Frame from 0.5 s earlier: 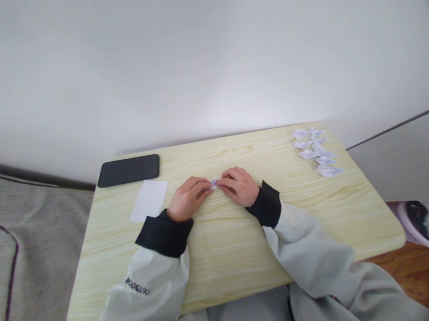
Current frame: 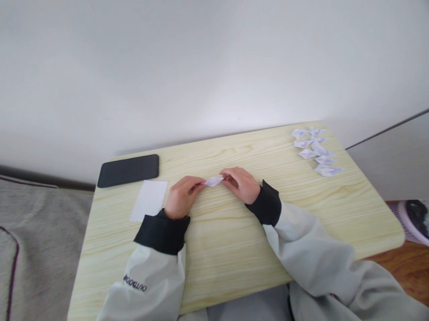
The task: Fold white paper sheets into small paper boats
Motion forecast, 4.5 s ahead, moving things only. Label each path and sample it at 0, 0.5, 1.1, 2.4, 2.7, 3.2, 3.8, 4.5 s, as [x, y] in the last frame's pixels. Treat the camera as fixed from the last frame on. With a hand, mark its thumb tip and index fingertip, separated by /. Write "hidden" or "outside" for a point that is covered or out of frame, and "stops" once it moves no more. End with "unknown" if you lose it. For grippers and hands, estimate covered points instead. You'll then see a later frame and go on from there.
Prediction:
left hand: [205, 185]/[206, 182] [210, 187]/[210, 183] [208, 189]/[207, 182] [207, 186]/[208, 185] [207, 184]/[208, 181] [210, 184]/[212, 181] [210, 183]/[209, 179] [214, 185]/[216, 174]
right hand: [223, 181]/[219, 178] [219, 185]/[218, 184] [221, 185]/[220, 179] [221, 183]/[219, 182] [226, 175]/[223, 176] [223, 177]/[223, 179] [222, 180]/[222, 178] [228, 173]/[226, 175]

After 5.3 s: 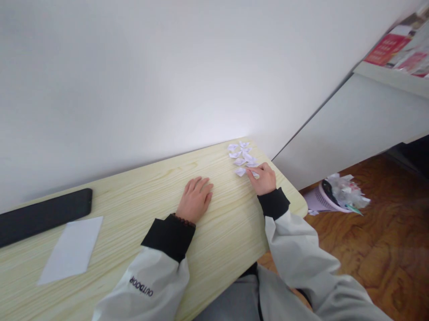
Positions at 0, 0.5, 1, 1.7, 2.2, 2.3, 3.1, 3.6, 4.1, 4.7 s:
white paper sheet: [72, 249] [72, 249] [86, 238] [95, 256] [149, 216] [156, 211] [159, 210] [158, 206] [160, 200] [161, 214]
left hand: [211, 193]/[214, 187] [209, 196]/[212, 190] [119, 233]/[107, 221] [85, 252]/[73, 242] [143, 206]/[144, 208] [152, 202]/[152, 202] [151, 207]/[151, 200] [153, 208]/[151, 207] [156, 210]/[153, 199] [158, 210]/[157, 205]
right hand: [248, 170]/[247, 169] [237, 176]/[234, 173] [173, 207]/[169, 204] [147, 217]/[142, 215] [160, 208]/[163, 205] [166, 203]/[171, 204] [167, 202]/[168, 197] [167, 201]/[166, 198] [168, 198]/[168, 195] [174, 198]/[163, 197]

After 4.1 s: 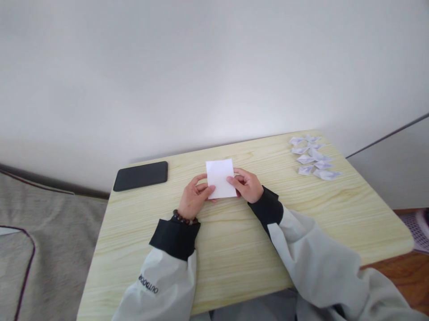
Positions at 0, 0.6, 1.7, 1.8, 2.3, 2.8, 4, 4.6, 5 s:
white paper sheet: [221, 179] [222, 192] [220, 192] [220, 192] [220, 193] [221, 197] [220, 195] [229, 188] [223, 199]
left hand: [217, 187]/[211, 177] [218, 188]/[214, 183] [217, 185]/[216, 186] [216, 185]/[216, 186] [216, 185]/[216, 186] [220, 189]/[220, 189] [219, 191]/[220, 190] [205, 184]/[208, 184] [219, 192]/[221, 192]
right hand: [227, 179]/[224, 176] [233, 180]/[221, 177] [226, 184]/[222, 181] [225, 184]/[222, 182] [226, 184]/[222, 182] [223, 187]/[223, 189] [223, 191]/[222, 193] [234, 182]/[232, 186] [226, 192]/[225, 195]

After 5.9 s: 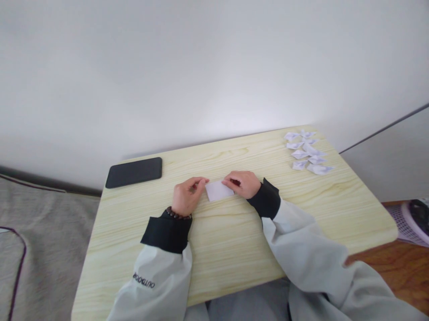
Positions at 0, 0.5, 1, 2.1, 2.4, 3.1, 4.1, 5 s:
white paper sheet: [219, 189] [219, 189] [220, 190] [222, 188] [220, 191] [221, 196] stops
left hand: [204, 182]/[207, 181] [215, 188]/[216, 183] [214, 188]/[217, 179] [218, 183]/[216, 182] [218, 184]/[217, 182] [217, 187]/[217, 189] stops
right hand: [224, 182]/[226, 185] [224, 181]/[220, 180] [229, 185]/[219, 183] [235, 188]/[228, 187] [226, 183]/[224, 179] [223, 188]/[222, 189] [225, 187]/[224, 189] [226, 191]/[230, 192]

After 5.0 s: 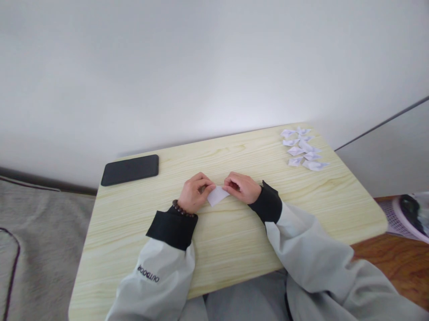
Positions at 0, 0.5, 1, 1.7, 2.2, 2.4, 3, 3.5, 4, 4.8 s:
white paper sheet: [217, 194] [217, 188] [222, 191] [225, 188] [218, 175] stops
left hand: [215, 184]/[215, 188] [211, 180]/[212, 183] [209, 181]/[212, 186] [216, 186]/[219, 187] [215, 184]/[217, 183] [216, 189]/[219, 186] [214, 191]/[218, 183] [214, 191]/[221, 184] [218, 192]/[222, 185] [218, 193]/[221, 186]
right hand: [223, 188]/[227, 189] [224, 187]/[225, 182] [226, 183]/[226, 186] [224, 182]/[225, 175] [224, 182]/[222, 183] [223, 179]/[224, 180] [222, 178]/[225, 178] [222, 178]/[225, 178] [222, 177]/[224, 178] [234, 177]/[225, 168]

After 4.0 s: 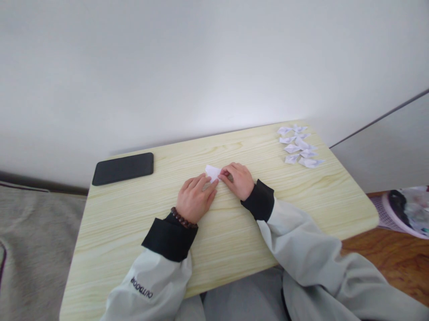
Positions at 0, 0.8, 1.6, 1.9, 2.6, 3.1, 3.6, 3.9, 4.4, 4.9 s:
right hand: [219, 176]/[221, 176] [231, 176]/[222, 167] [231, 174]/[221, 169] [221, 178]/[221, 168] [217, 181]/[220, 163] [219, 180]/[220, 165] [226, 175]/[219, 167] [218, 179]/[218, 169] stops

